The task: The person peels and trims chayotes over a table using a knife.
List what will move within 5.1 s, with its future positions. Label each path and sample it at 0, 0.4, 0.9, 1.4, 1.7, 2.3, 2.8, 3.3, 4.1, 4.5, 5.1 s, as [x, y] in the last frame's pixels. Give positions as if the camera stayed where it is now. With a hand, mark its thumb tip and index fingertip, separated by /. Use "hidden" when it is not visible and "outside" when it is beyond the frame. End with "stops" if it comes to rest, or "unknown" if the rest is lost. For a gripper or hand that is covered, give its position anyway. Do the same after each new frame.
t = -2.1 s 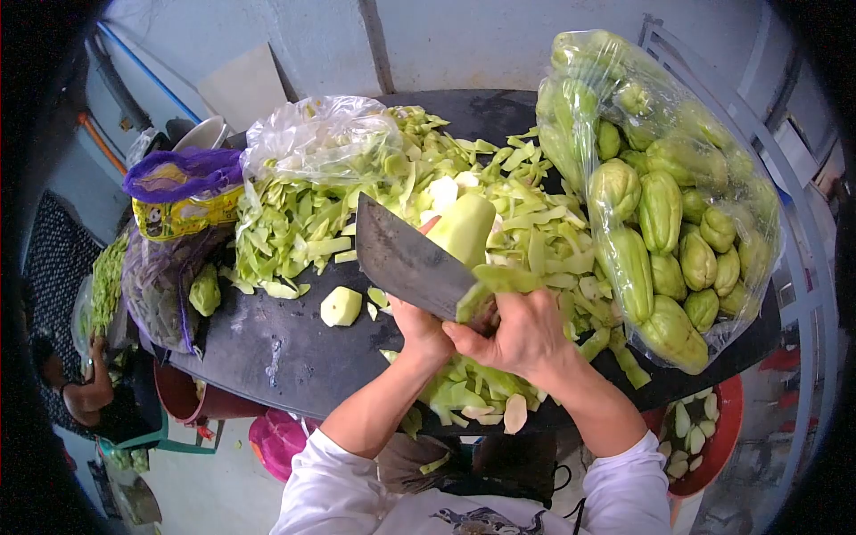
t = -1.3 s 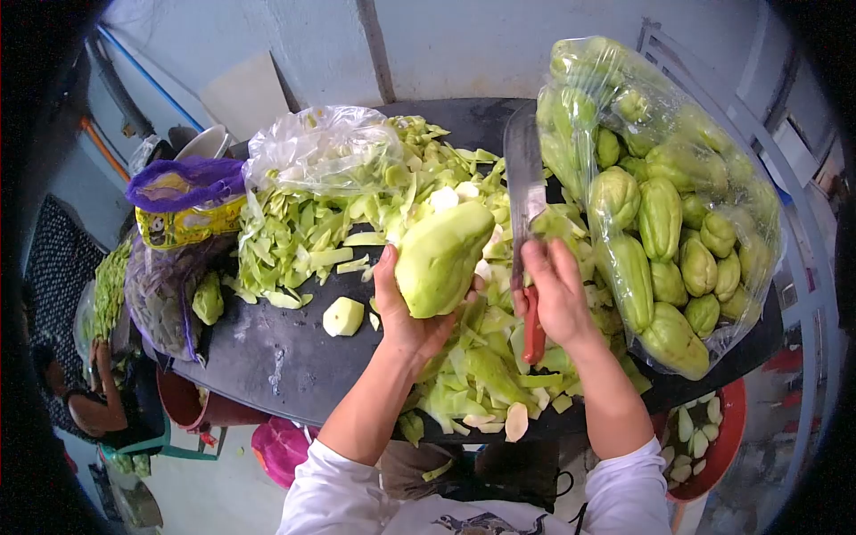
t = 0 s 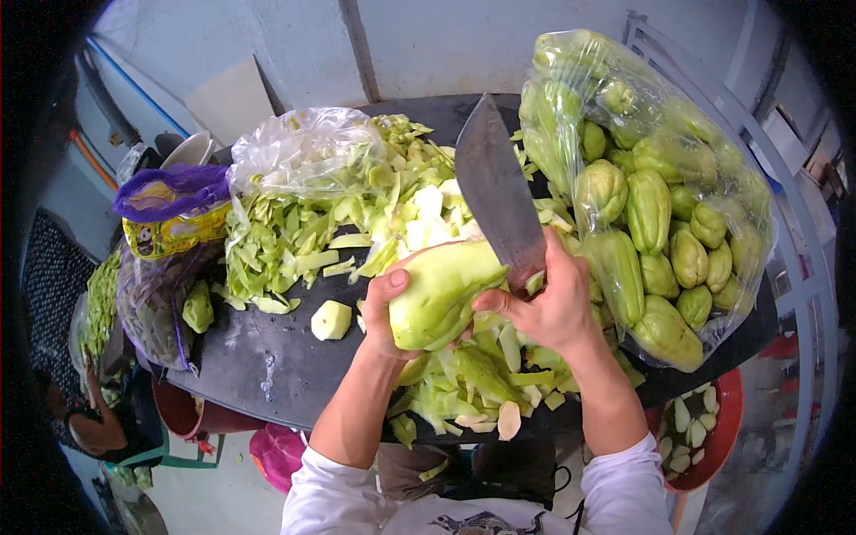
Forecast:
large knife with red handle: [503, 207] [468, 219] [451, 233] [455, 231] [437, 236] [427, 242] [415, 252] [417, 249] [488, 213] [519, 202] [491, 212]
partly peeled chayote: [443, 290] [437, 291] [431, 291] [433, 288] [428, 281] [426, 273] [419, 268] [418, 266] [423, 263] [439, 289] [436, 292]
left hand: [394, 274]/[466, 253] [399, 278]/[450, 242] [396, 275]/[441, 236] [403, 281]/[432, 232] [392, 283]/[418, 232] [378, 275]/[402, 234] [362, 272]/[394, 231] [361, 265]/[393, 235] [371, 244]/[433, 230] [378, 260]/[452, 251] [386, 268]/[451, 251]
right hand: [470, 309]/[517, 246] [447, 341]/[501, 269] [437, 344]/[476, 278] [431, 363]/[470, 287] [425, 359]/[461, 305] [417, 353]/[454, 312] [414, 354]/[462, 302] [419, 343]/[470, 289] [499, 248]/[490, 274] [470, 310]/[509, 237] [464, 309]/[511, 256]

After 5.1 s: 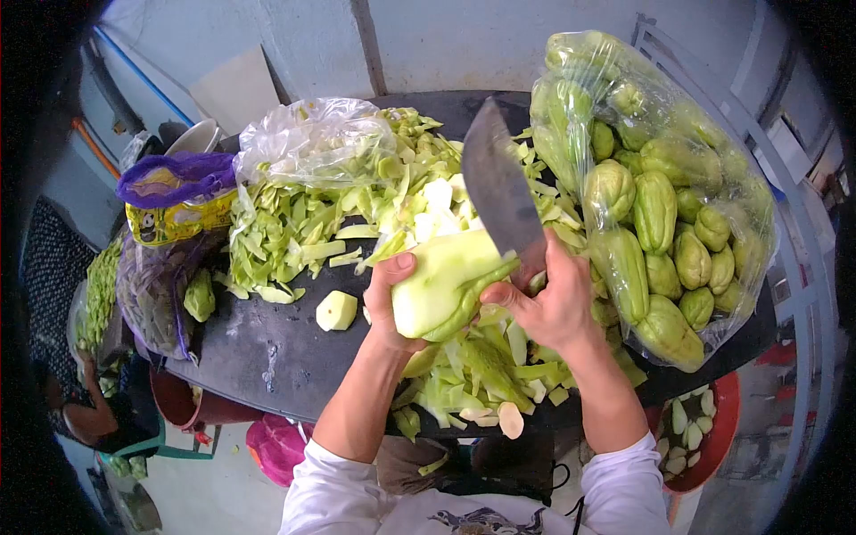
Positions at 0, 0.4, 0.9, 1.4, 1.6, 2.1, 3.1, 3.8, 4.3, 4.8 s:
large knife with red handle: [506, 205] [472, 221] [466, 222] [444, 241] [429, 267] [454, 234] [496, 201] [529, 184] [531, 190] [475, 218]
partly peeled chayote: [448, 282] [442, 279] [442, 278] [451, 275] [454, 262] [446, 271] [431, 240] [454, 266] [466, 288] [450, 280]
left hand: [400, 257]/[464, 243] [399, 254]/[450, 234] [399, 258]/[448, 237] [401, 259]/[446, 237] [396, 266]/[438, 245] [397, 260]/[444, 233] [379, 235]/[428, 215] [418, 249]/[462, 224] [430, 274]/[481, 247] [420, 270]/[456, 228]
right hand: [477, 300]/[523, 250] [458, 317]/[509, 267] [446, 347]/[494, 260] [433, 345]/[485, 281] [431, 345]/[487, 282] [442, 344]/[495, 263] [506, 250]/[503, 270] [514, 257]/[522, 225] [487, 320]/[530, 228] [459, 338]/[498, 251]

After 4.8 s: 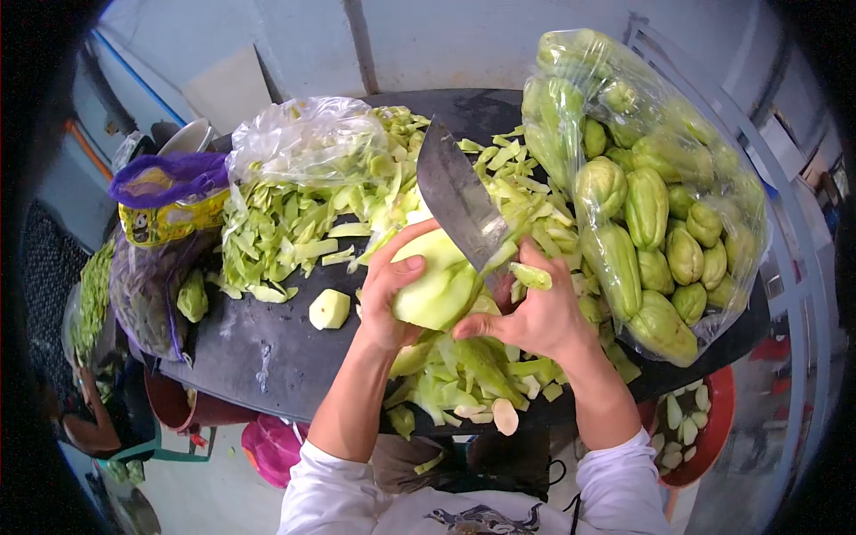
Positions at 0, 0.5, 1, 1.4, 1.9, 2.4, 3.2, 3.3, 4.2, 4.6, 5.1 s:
large knife with red handle: [467, 214] [468, 216] [450, 227] [440, 239] [525, 187] [519, 191] [495, 196] [489, 196] [433, 249] [459, 222] [530, 178]
partly peeled chayote: [443, 277] [445, 276] [440, 272] [437, 251] [452, 279] [448, 282] [442, 277] [442, 276] [435, 268] [439, 267] [455, 273]
left hand: [413, 266]/[448, 225] [424, 269]/[448, 225] [410, 260]/[427, 222] [397, 247]/[436, 222] [393, 252]/[470, 236] [385, 259]/[468, 241] [385, 271]/[447, 226] [385, 275]/[446, 229] [380, 281]/[417, 226] [382, 249]/[441, 232] [381, 253]/[463, 238]
right hand: [453, 334]/[491, 247] [449, 343]/[483, 245] [445, 330]/[482, 273] [447, 318]/[469, 276] [478, 320]/[525, 245] [477, 316]/[518, 238] [453, 334]/[502, 250] [453, 333]/[498, 254] [434, 334]/[477, 283] [449, 303]/[474, 270] [472, 311]/[523, 239]

